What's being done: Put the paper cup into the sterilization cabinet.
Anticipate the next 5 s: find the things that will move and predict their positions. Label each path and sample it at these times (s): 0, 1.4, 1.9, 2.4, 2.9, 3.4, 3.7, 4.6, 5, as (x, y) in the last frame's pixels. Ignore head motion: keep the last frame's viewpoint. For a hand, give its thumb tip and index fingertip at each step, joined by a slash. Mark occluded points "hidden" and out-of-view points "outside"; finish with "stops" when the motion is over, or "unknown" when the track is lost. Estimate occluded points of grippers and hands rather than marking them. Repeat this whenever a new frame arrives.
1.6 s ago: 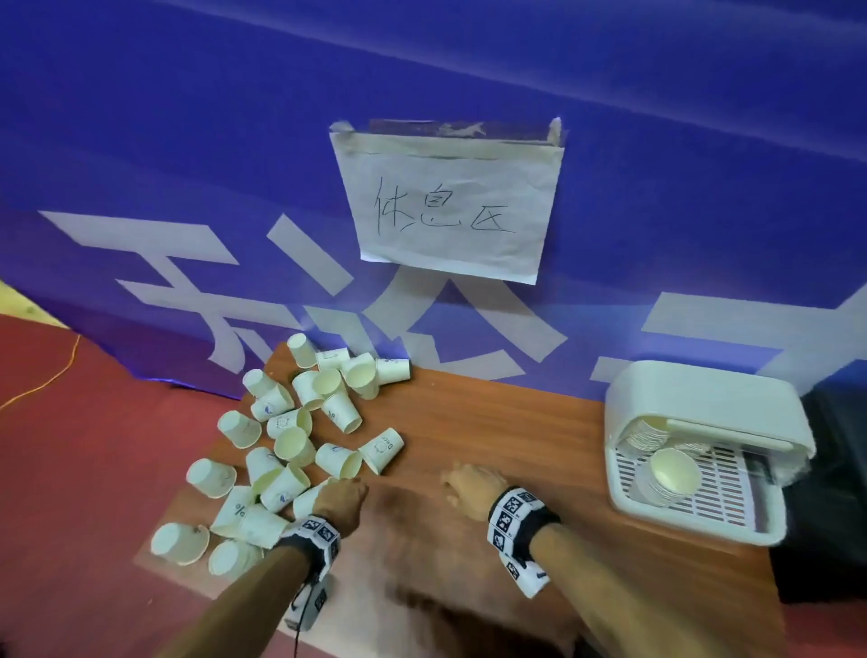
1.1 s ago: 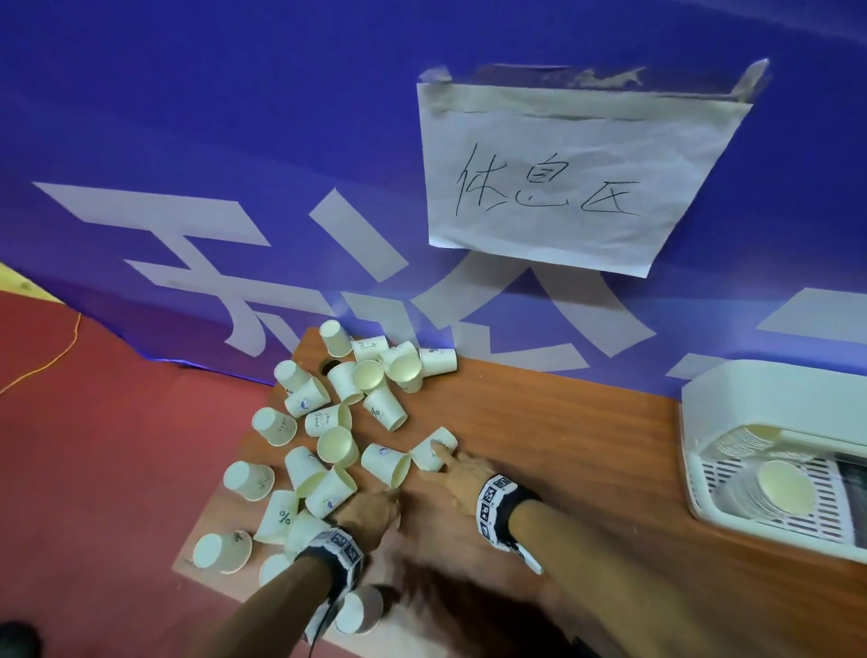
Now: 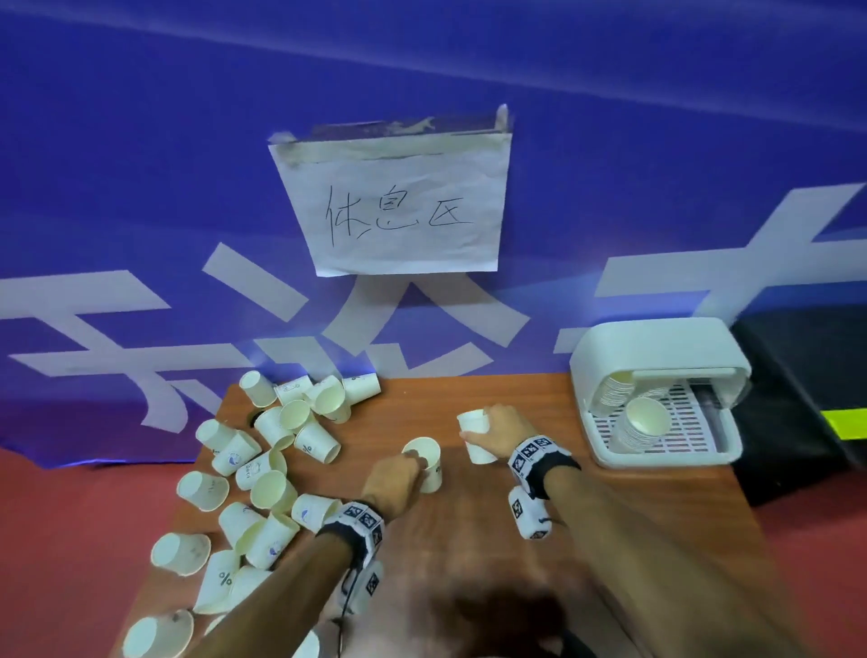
white paper cup with drawn mark: (477, 437) (754, 383) (709, 384) (662, 397) hidden hidden hidden hidden hidden
white paper cup: (424, 461) (675, 411) (675, 419) hidden hidden hidden hidden hidden hidden
stack of paper cups: (641, 425) (641, 425) (641, 425) (641, 425) (652, 433) (628, 421) (615, 415) (697, 406) (686, 403)
left hand: (426, 470)/(419, 473) (654, 427)/(646, 431) (652, 437)/(646, 439) (643, 437)/(652, 430) (626, 439)/(670, 408) (623, 429)/(636, 404) (608, 424)/(622, 393) (707, 420)/(724, 381) (685, 421)/(714, 378)
right hand: (459, 435)/(482, 431) (734, 381)/(749, 400) (693, 390)/(703, 406) (649, 415)/(667, 423) (639, 460)/(656, 449) (642, 442)/(648, 436) (624, 443)/(631, 426) (700, 405)/(712, 402) (684, 409)/(709, 377)

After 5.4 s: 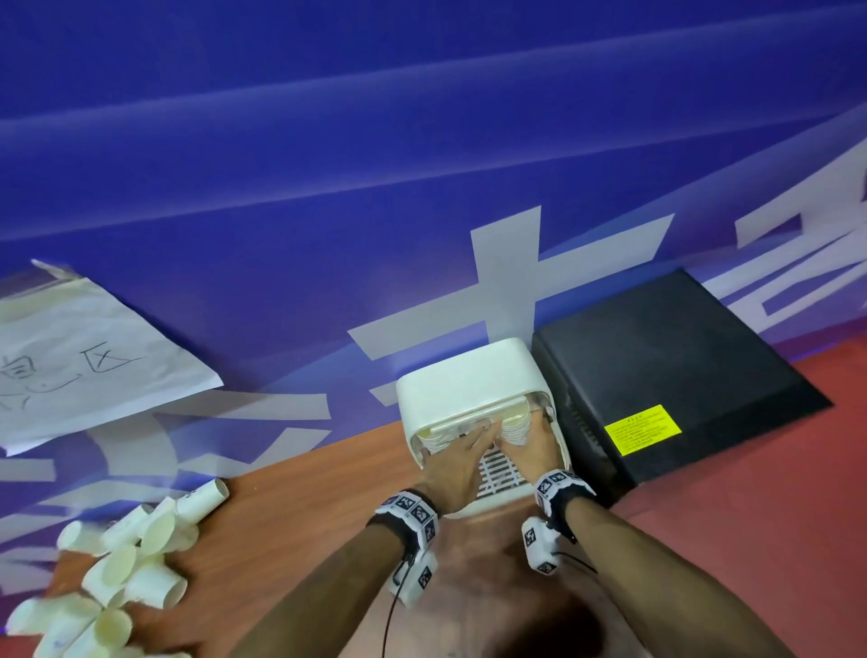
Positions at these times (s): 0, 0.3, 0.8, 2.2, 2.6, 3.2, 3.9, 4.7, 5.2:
paper cup with blue logo: outside outside outside outside outside outside (236, 576) (479, 432) (564, 428)
paper cup with blue logo: hidden hidden hidden outside outside outside outside (427, 482) (509, 491)
left hand: (470, 475)/(497, 422) (474, 457)/(488, 428) (471, 473)/(491, 425) outside outside outside outside (443, 511)/(415, 466) (536, 518)/(496, 476)
right hand: (495, 439)/(524, 403) (497, 420)/(516, 404) (501, 422)/(519, 401) outside/(199, 649) outside outside (221, 605)/(234, 586) (453, 460)/(480, 457) (548, 451)/(587, 413)

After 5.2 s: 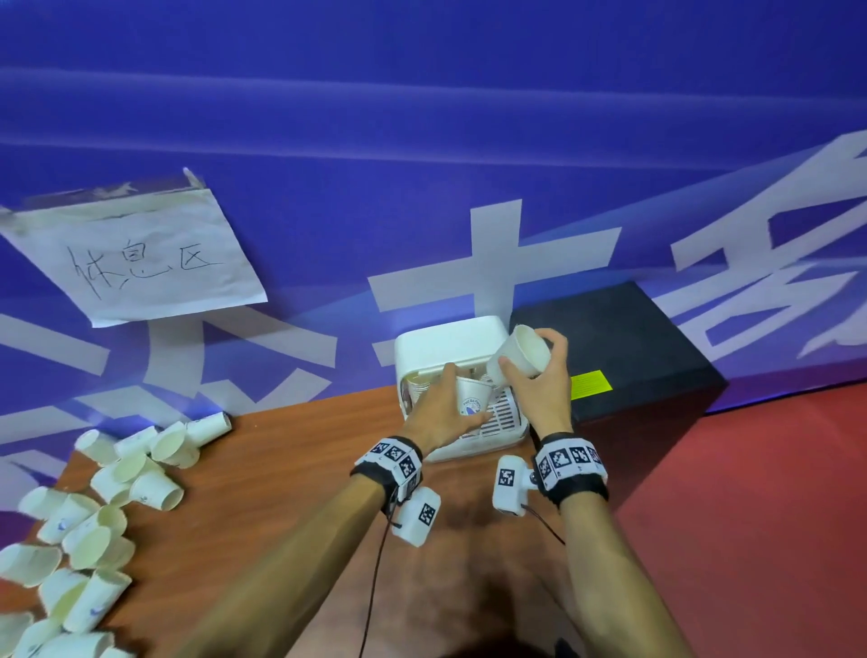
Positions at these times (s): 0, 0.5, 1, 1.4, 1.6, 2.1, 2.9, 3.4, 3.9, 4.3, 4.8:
paper cup with blue logo: (519, 354) (507, 386) (482, 389) (472, 409) (463, 404) (426, 424) stops
paper cup with blue logo: (473, 396) (416, 406) (426, 413) (432, 424) (430, 424) (420, 441) hidden hidden hidden hidden hidden
paper cup with blue logo: (96, 601) (96, 601) (96, 601) (96, 601) (96, 601) (96, 601) (96, 601) (96, 601) (79, 600) (95, 597) (137, 533)
left hand: (490, 417)/(465, 385) (424, 417)/(413, 434) (431, 424)/(419, 433) (427, 441)/(423, 445) (425, 452)/(425, 451) (394, 451)/(401, 440) (380, 450)/(394, 438) (281, 427)/(288, 436) (100, 591)/(113, 575) (101, 585)/(118, 576) (113, 550)/(110, 560)
right hand: (504, 363)/(535, 337) (488, 397)/(512, 378) (465, 403)/(486, 381) (462, 422)/(481, 397) (448, 418)/(467, 391) (421, 432)/(427, 410) (437, 416)/(444, 395) (313, 411)/(317, 416) (172, 535)/(172, 526) (190, 535)/(186, 527) (172, 484)/(171, 471)

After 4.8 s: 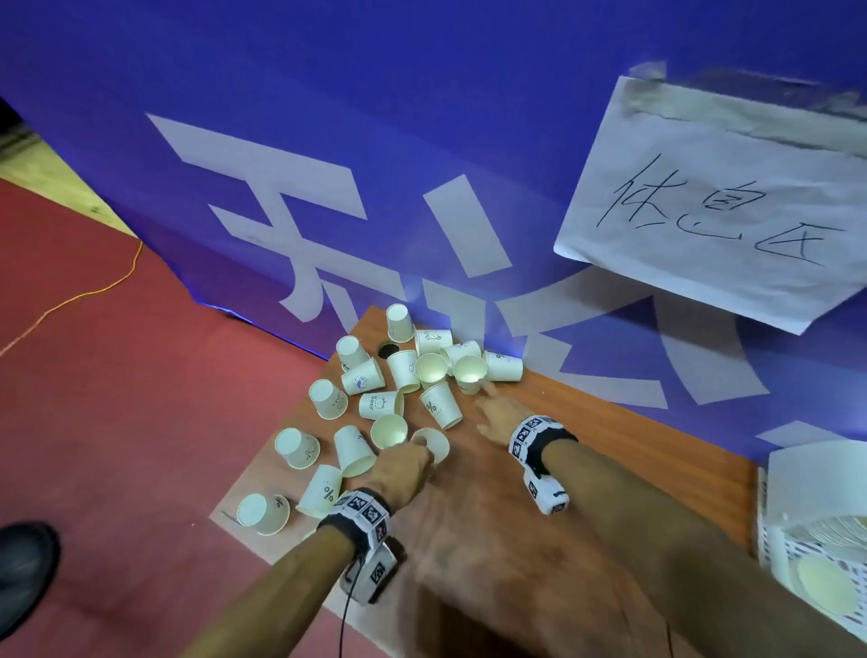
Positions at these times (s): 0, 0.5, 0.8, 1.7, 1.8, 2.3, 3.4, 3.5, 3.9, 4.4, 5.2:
paper cup with blue logo: (429, 446) (419, 421) (437, 437) (735, 509) (771, 548) outside outside outside outside hidden hidden
paper cup with blue logo: (470, 374) (487, 384) (498, 424) (846, 521) outside outside outside outside outside (822, 558) (805, 562)
left hand: (426, 467)/(418, 471) (428, 439)/(411, 453) (451, 455)/(435, 467) (736, 536)/(716, 539) (780, 558)/(762, 565) outside (841, 613)/(840, 617) (834, 613)/(830, 614) (837, 621)/(846, 614) (801, 603)/(857, 571) (722, 542)/(723, 520)
right hand: (483, 428)/(478, 407) (483, 420)/(489, 410) (511, 431)/(513, 436) (860, 531)/outside outside outside outside outside outside (845, 594)/outside (844, 569)/(844, 572)

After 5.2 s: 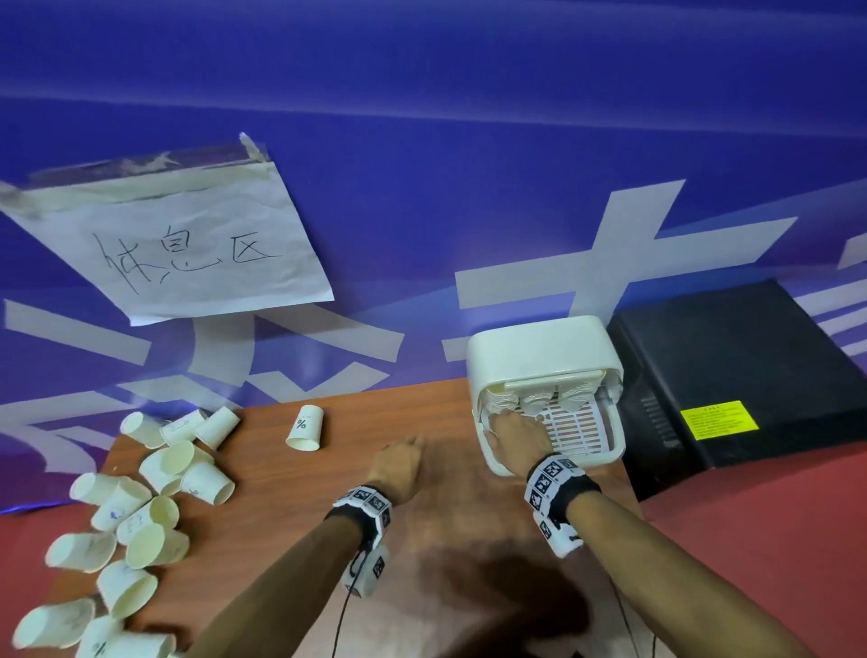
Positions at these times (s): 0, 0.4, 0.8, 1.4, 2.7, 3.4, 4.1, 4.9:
paper cup with blue logo: (493, 437) (511, 440) (511, 440) (511, 440) (511, 440) (511, 440) (511, 440) hidden
paper cup with percent mark: (306, 427) (306, 427) (306, 427) (306, 427) (265, 388) (420, 396) (570, 408) (580, 414)
white paper cup: (179, 459) (179, 459) (179, 459) (179, 459) (251, 437) (364, 420) (468, 413) (501, 425)
left hand: (419, 463)/(423, 444) (333, 461)/(320, 431) (334, 453)/(324, 427) (180, 474)/(170, 481) (185, 453)/(191, 458) (320, 435)/(326, 442) (457, 437)/(470, 422) (506, 427)/(501, 458)
right hand: (488, 432)/(498, 432) (407, 473)/(425, 478) (378, 479)/(390, 483) (266, 497)/(271, 495) (221, 412)/(244, 397) (389, 404)/(417, 406) (569, 434)/(600, 403) (578, 428)/(608, 401)

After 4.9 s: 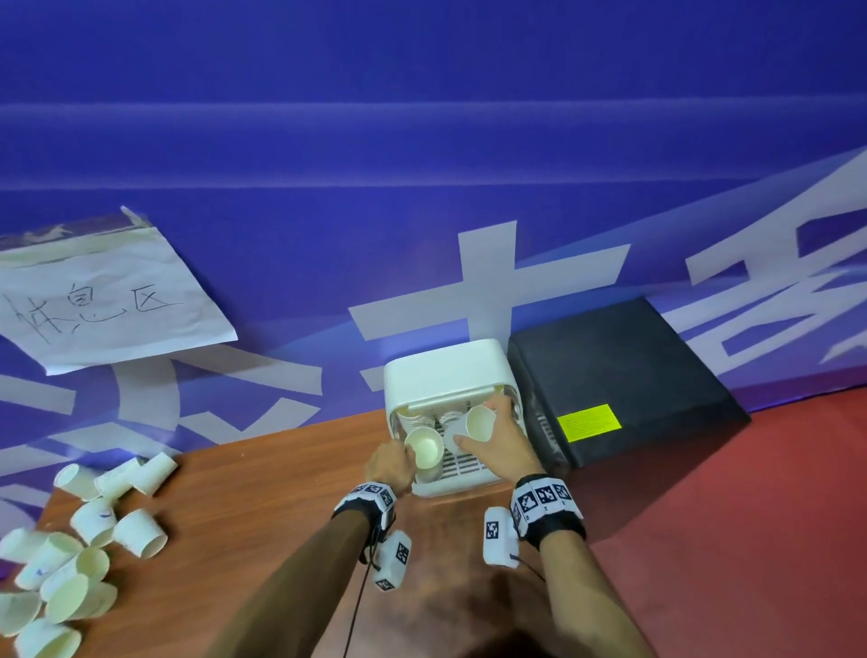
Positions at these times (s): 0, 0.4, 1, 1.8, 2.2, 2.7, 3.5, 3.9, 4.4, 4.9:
paper cup with percent mark: (473, 427) (460, 427) (455, 434) (421, 456) (416, 461) (410, 464) (398, 469) stops
white paper cup: outside outside outside outside outside outside outside outside outside (89, 550)
white paper cup: (81, 598) (81, 598) (81, 598) (81, 598) (81, 598) (81, 598) (81, 598) (81, 598) (93, 591) (136, 526)
left hand: (407, 446)/(405, 476) (407, 449)/(393, 457) (408, 455)/(393, 464) (412, 447)/(409, 473) (400, 468)/(398, 480) (332, 456)/(335, 473) outside outside outside (33, 556)/(36, 558)
right hand: (456, 439)/(484, 412) (449, 446)/(471, 414) (440, 450)/(463, 425) (416, 475)/(423, 440) (411, 489)/(416, 446) (331, 440)/(344, 442) (93, 632)/(108, 617) (63, 651)/(61, 632) (84, 645)/(96, 616) (106, 549)/(102, 543)

